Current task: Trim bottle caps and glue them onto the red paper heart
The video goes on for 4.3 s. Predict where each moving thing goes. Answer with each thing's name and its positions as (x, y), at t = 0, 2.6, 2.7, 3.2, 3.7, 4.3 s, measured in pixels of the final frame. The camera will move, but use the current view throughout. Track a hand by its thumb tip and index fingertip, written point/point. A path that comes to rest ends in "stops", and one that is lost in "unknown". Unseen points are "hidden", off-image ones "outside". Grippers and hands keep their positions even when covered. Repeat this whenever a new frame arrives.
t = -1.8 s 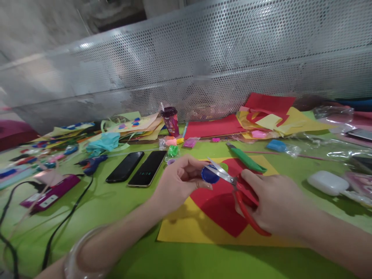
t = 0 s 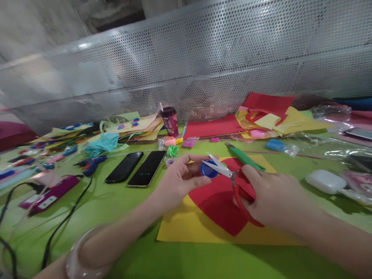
blue bottle cap: (209, 169) (207, 166) (208, 166) (210, 171) (211, 173) (191, 186)
left hand: (213, 180)/(209, 163) (211, 177)/(199, 165) (211, 176)/(200, 163) (213, 181)/(206, 168) (213, 181)/(208, 168) (191, 182)/(201, 171)

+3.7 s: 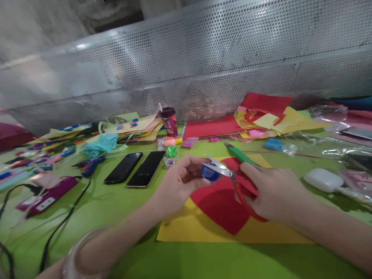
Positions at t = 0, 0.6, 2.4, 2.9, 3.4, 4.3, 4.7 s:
blue bottle cap: (210, 173) (191, 186) (193, 186) (190, 181) (182, 173) (182, 176) (196, 180)
red-handled scissors: (239, 181) (233, 182) (264, 156) stops
left hand: (213, 181)/(207, 167) (191, 182)/(201, 171) (197, 191)/(205, 187) (194, 183)/(200, 183) (185, 178)/(193, 172) (184, 184)/(194, 179) (201, 189)/(204, 182)
right hand: (241, 182)/(244, 179) (242, 186)/(242, 182) (208, 250)/(205, 220) outside/(165, 278) (149, 256)/(151, 233) (168, 236)/(169, 212) (232, 154)/(234, 148)

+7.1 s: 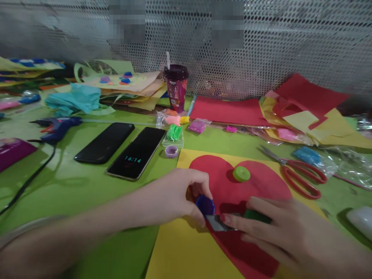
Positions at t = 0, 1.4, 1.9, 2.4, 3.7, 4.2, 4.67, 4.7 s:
left hand: (203, 225)/(206, 204) (199, 213)/(202, 203) (197, 216)/(202, 202) (198, 216)/(205, 204) (191, 211)/(214, 209) (197, 213)/(214, 208) (197, 216)/(214, 209) (197, 217)/(214, 208)
right hand: (253, 231)/(222, 216) (254, 221)/(218, 209) (253, 216)/(223, 208) (253, 222)/(222, 214) (254, 227)/(216, 214) (254, 223)/(219, 211) (257, 229)/(221, 220) (257, 228)/(222, 220)

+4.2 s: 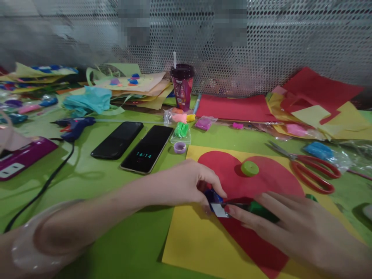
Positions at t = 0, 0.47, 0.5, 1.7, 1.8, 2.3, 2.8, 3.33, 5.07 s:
blue bottle cap: (214, 197) (214, 200) (213, 200) (218, 212) (220, 211) (220, 209) (220, 209) (220, 208) (224, 183)
green utility knife: (254, 208) (257, 215) (258, 213) (244, 217) (246, 216) (248, 218) (249, 219) (244, 219) (207, 252)
left hand: (207, 206)/(223, 201) (206, 208)/(223, 202) (207, 209)/(223, 201) (214, 206)/(233, 211) (215, 211)/(231, 210) (216, 206)/(236, 211) (219, 206)/(236, 209) (219, 206)/(236, 209) (229, 181)/(230, 178)
right hand: (264, 215)/(228, 203) (267, 220)/(231, 210) (267, 220)/(232, 210) (249, 224)/(255, 223) (249, 221)/(254, 222) (254, 227)/(263, 230) (259, 230)/(266, 240) (252, 229)/(258, 236) (207, 259)/(197, 207)

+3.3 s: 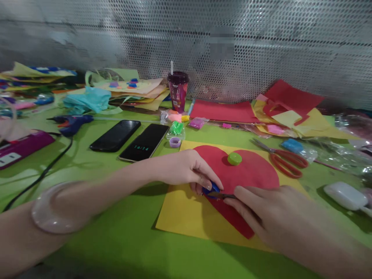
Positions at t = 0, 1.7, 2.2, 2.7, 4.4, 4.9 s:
blue bottle cap: (210, 189) (214, 170) (214, 168) (215, 171) (211, 185) (212, 185)
green utility knife: (230, 196) (198, 226) hidden hidden (227, 181) (227, 181)
left hand: (209, 187)/(223, 190) (218, 166)/(219, 166) (218, 162)/(219, 163) (216, 182)/(223, 167) (214, 198)/(220, 189) (215, 199)/(219, 189)
right hand: (235, 200)/(242, 210) (198, 230)/(190, 190) (178, 253)/(171, 231) (212, 243)/(217, 210) (231, 182)/(232, 189) (231, 183)/(235, 192)

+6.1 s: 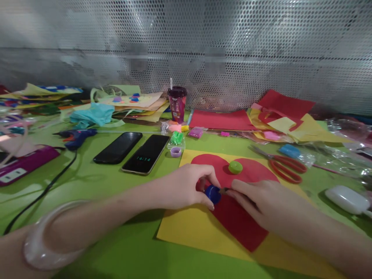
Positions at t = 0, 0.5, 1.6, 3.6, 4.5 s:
blue bottle cap: (213, 194) (211, 194) (214, 197) (214, 198) (212, 205)
green utility knife: (228, 191) (225, 190) (229, 196) hidden (223, 204)
left hand: (218, 210)/(214, 191) (216, 208)/(213, 190) (218, 213)/(213, 192) (218, 215)/(220, 192) (215, 215)/(219, 207)

